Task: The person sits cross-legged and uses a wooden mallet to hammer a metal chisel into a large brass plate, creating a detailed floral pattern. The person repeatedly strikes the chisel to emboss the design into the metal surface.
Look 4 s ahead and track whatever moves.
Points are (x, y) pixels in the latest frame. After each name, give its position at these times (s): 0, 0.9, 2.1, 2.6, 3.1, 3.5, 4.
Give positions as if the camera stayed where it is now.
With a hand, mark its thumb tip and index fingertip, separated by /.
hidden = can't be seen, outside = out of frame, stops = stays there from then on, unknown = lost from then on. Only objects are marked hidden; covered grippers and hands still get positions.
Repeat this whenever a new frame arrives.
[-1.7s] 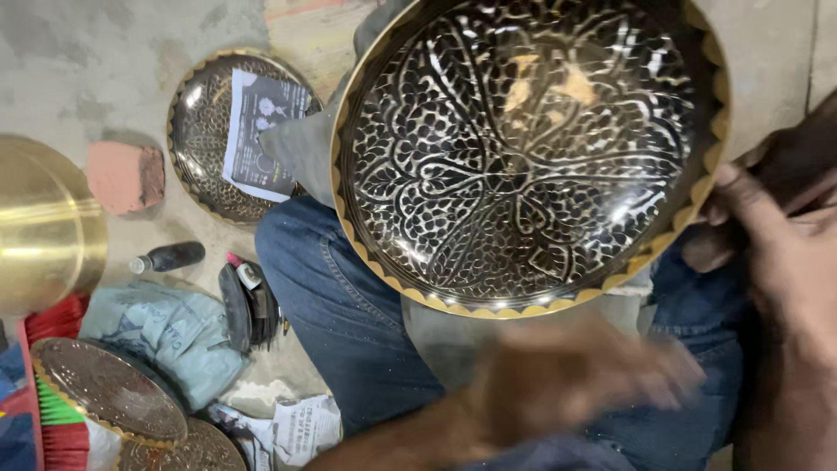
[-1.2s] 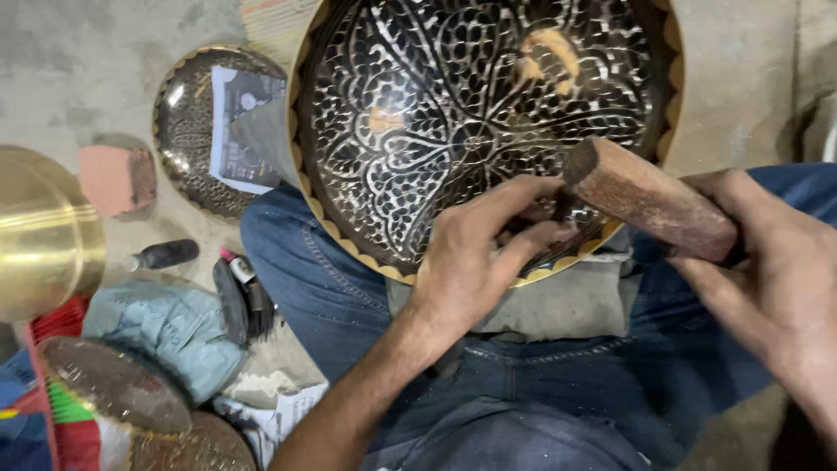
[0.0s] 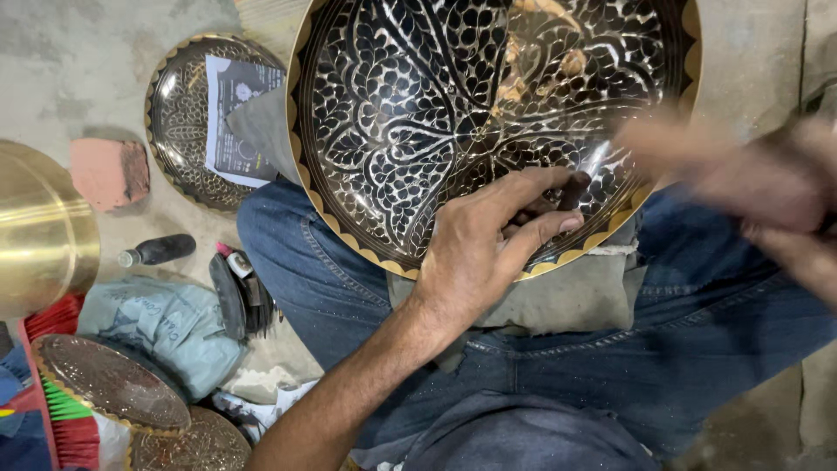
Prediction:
wooden mallet: (726, 170) (735, 159) (679, 210) (710, 200) (711, 184) (693, 202) (671, 215)
small metal chisel: (573, 191) (574, 197) (571, 207) (571, 202) (567, 200) (568, 201) (564, 209)
right hand: (721, 241)/(711, 198) (738, 258)/(723, 213) (726, 266)/(722, 232) (706, 254)/(696, 218) (720, 240)/(713, 211) (702, 242)/(692, 215) (715, 259)/(711, 228)

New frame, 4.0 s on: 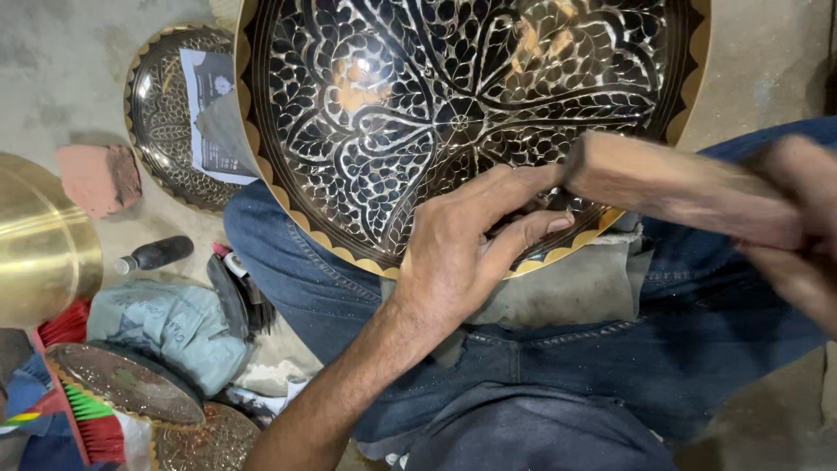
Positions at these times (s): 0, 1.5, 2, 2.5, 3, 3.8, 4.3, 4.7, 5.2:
wooden mallet: (683, 190) (711, 123) (643, 178) (641, 183) (653, 190) (733, 135) (639, 197) (640, 206) (698, 184)
small metal chisel: (558, 199) (539, 189) (539, 198) (539, 198) (539, 201) (547, 197) (542, 205) (541, 209) (552, 207)
left hand: (559, 226)/(556, 171) (543, 221)/(535, 176) (540, 224)/(533, 173) (545, 223)/(535, 172) (537, 223)/(537, 172) (536, 230)/(534, 185) (543, 227)/(543, 180) (541, 230)/(542, 181) (538, 237)/(544, 187)
right hand: (731, 235)/(727, 202) (665, 205)/(702, 143) (686, 238)/(686, 173) (701, 236)/(696, 190) (697, 224)/(693, 190) (699, 242)/(704, 201) (691, 250)/(695, 208) (697, 254)/(709, 217) (685, 258)/(714, 217)

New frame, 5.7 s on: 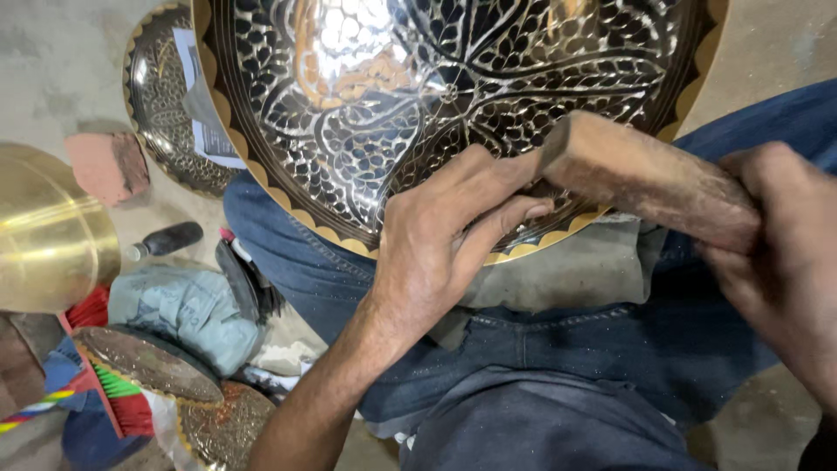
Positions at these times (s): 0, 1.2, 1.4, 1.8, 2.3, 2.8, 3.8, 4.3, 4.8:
large engraved black and brass plate: (458, 89) (459, 69) (458, 74) stops
wooden mallet: (651, 181) (735, 23) (569, 311) (545, 360) (533, 404) (697, 94) (694, 107) (678, 113) (684, 117)
small metal chisel: (540, 188) (485, 162) (446, 170) (428, 173) (499, 162) (553, 135) (550, 151) stops
left hand: (536, 210)/(540, 155) (494, 190)/(484, 140) (465, 192)/(443, 144) (453, 195)/(423, 148) (513, 188)/(503, 140) (552, 169)/(542, 113) (547, 169)/(538, 114) stops
right hand: (712, 236)/(727, 190) (673, 118)/(775, 28) (615, 283)/(645, 245) (572, 367)/(566, 313) (577, 407)/(582, 327) (735, 188)/(786, 63) (766, 129)/(764, 94) (768, 167)/(761, 97) (767, 159)/(761, 84)

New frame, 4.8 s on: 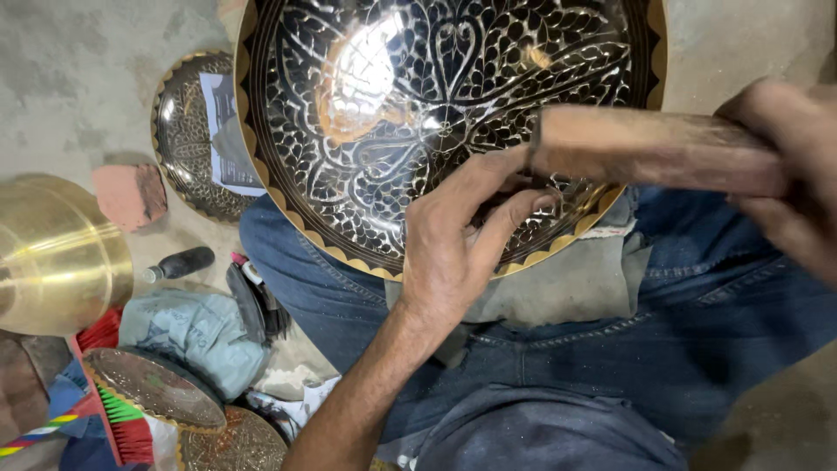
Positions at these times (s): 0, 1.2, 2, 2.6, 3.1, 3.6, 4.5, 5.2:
wooden mallet: (660, 149) (631, 162) (612, 158) (718, 115) (669, 140) (649, 166) (618, 195) (631, 151)
small metal chisel: (539, 182) (537, 195) (542, 194) (554, 182) (553, 183) (547, 194) hidden (510, 168)
left hand: (533, 196)/(530, 149) (536, 203)/(546, 173) (543, 209)/(550, 183) (536, 211)/(544, 164) (537, 212)/(539, 159) (527, 217)/(541, 167) (522, 222)/(541, 183) (513, 194)/(508, 152)
right hand: (737, 186)/(725, 120) (708, 203)/(709, 142) (689, 202)/(703, 160) (677, 189)/(708, 142) (671, 214)/(712, 149) (694, 211)/(706, 153) (673, 236)/(687, 173) (668, 214)/(697, 158)

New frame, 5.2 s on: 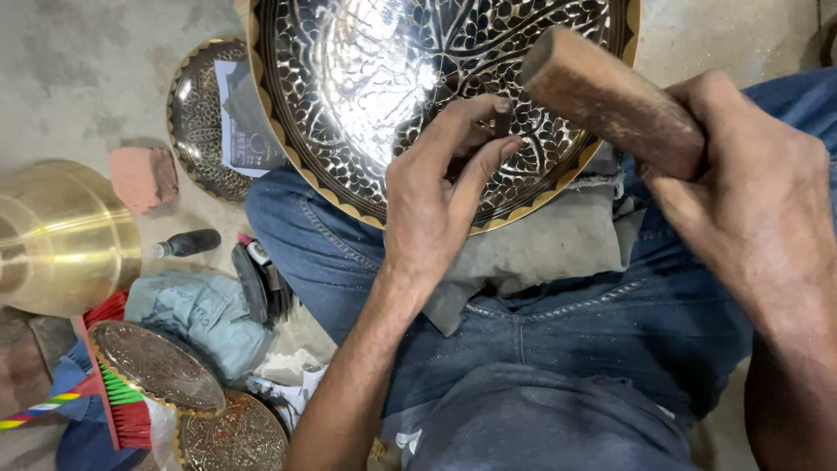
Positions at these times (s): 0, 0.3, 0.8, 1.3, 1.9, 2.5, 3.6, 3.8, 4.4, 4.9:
wooden mallet: (615, 102) (596, 100) (594, 83) (687, 41) (625, 56) (602, 73) (618, 74) (611, 85) (612, 94) (633, 86)
small metal chisel: (502, 122) (502, 120) (507, 117) (504, 113) (506, 114) (511, 115) (514, 115) (512, 118) (515, 118) (519, 115)
left hand: (505, 147)/(500, 105) (507, 147)/(493, 103) (510, 146)/(499, 100) (511, 144)/(500, 102) (513, 141)/(502, 98) (516, 141)/(504, 90) (516, 142)/(507, 92) (519, 145)/(510, 93) (524, 146)/(516, 98) (518, 148)/(512, 100)
right hand: (652, 163)/(675, 102) (659, 155)/(665, 96) (665, 137)/(684, 82) (654, 101)/(698, 50) (671, 118)/(695, 61) (662, 124)/(693, 70) (679, 131)/(701, 88) (674, 127)/(694, 83) (669, 145)/(712, 77) (665, 143)/(693, 95)

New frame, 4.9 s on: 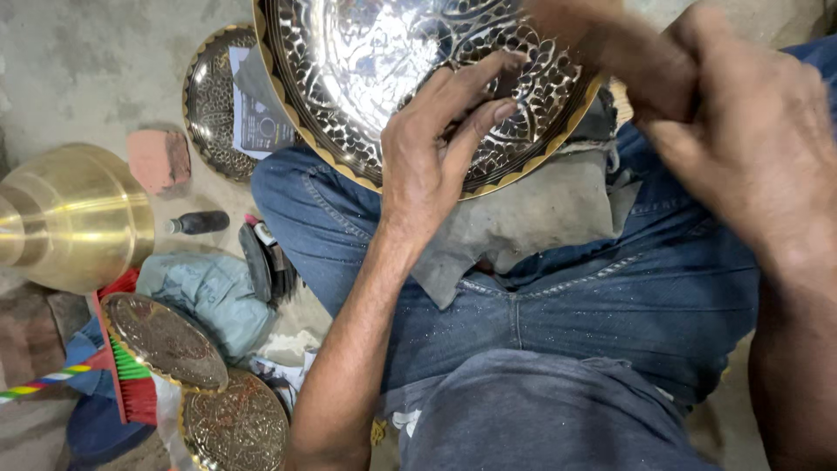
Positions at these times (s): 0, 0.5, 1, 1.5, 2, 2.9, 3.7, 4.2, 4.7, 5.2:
wooden mallet: (617, 50) (584, 57) (601, 33) (622, 37) (579, 50) outside (567, 38) (561, 48) (564, 13) (557, 54)
small metal chisel: (507, 80) (491, 86) (492, 81) (494, 82) (471, 81) (466, 91) (469, 96) stops
left hand: (507, 112)/(501, 66) (493, 112)/(481, 62) (496, 114)/(484, 66) (495, 117)/(483, 68) (483, 108)/(468, 71) (475, 115)/(455, 75) (477, 120)/(451, 77) (475, 122)/(452, 81) (475, 119)/(453, 80) (473, 120)/(462, 81)
right hand: (650, 107)/(673, 56) (647, 112)/(663, 49) (651, 85)/(675, 28) (639, 100)/(665, 44) (636, 101)/(661, 46) (624, 41)/outside (641, 73)/(625, 3) (639, 73)/outside (626, 62)/outside (638, 67)/(624, 14)

